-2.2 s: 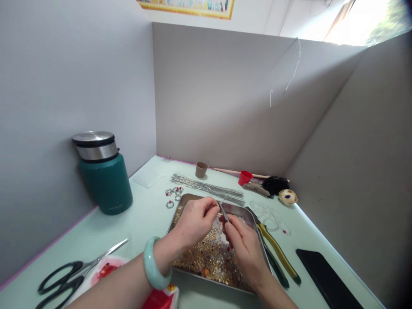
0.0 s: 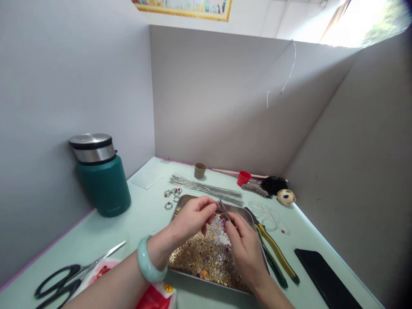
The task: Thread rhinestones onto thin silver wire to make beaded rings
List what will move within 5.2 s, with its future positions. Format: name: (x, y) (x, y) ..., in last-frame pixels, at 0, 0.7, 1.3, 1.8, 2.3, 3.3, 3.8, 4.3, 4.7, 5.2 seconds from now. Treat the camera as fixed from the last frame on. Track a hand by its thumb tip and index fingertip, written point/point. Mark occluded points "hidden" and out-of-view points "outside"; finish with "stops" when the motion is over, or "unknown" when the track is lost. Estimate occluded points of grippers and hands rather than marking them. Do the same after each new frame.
left hand: (219, 203)/(220, 212) (216, 203)/(219, 214) (217, 206)/(215, 217) (217, 199)/(215, 206) (216, 202)/(214, 204) (218, 205)/(214, 210) stops

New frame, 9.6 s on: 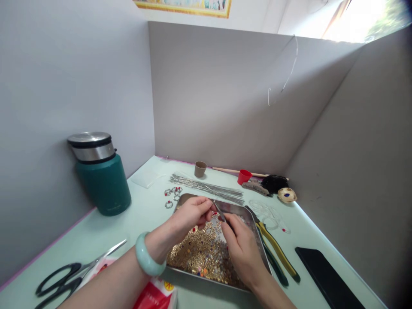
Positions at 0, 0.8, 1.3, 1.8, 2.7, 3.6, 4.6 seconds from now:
left hand: (215, 203)/(213, 213) (216, 201)/(214, 211) (217, 205)/(222, 217) (215, 205)/(214, 218) (215, 207)/(216, 219) (216, 206)/(216, 216) (214, 205)/(220, 213)

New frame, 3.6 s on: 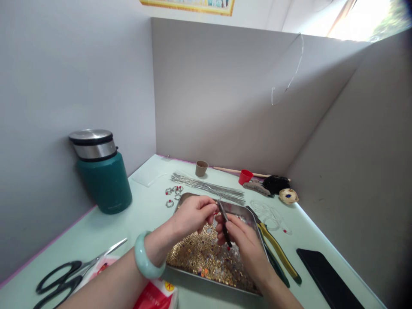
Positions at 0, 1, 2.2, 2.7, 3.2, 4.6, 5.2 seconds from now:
left hand: (218, 206)/(218, 216) (216, 205)/(222, 213) (216, 205)/(216, 209) (215, 206)/(214, 207) (215, 205)/(213, 213) (217, 207)/(218, 208) (217, 204)/(216, 203)

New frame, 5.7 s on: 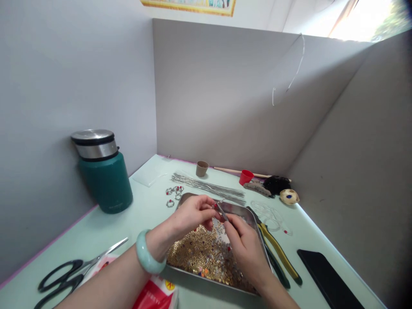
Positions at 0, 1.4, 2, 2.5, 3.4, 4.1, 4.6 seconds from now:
right hand: (226, 221)/(216, 214) (226, 222)/(216, 214) (224, 222)/(215, 217) (224, 223)/(215, 216) (224, 223)/(215, 220) stops

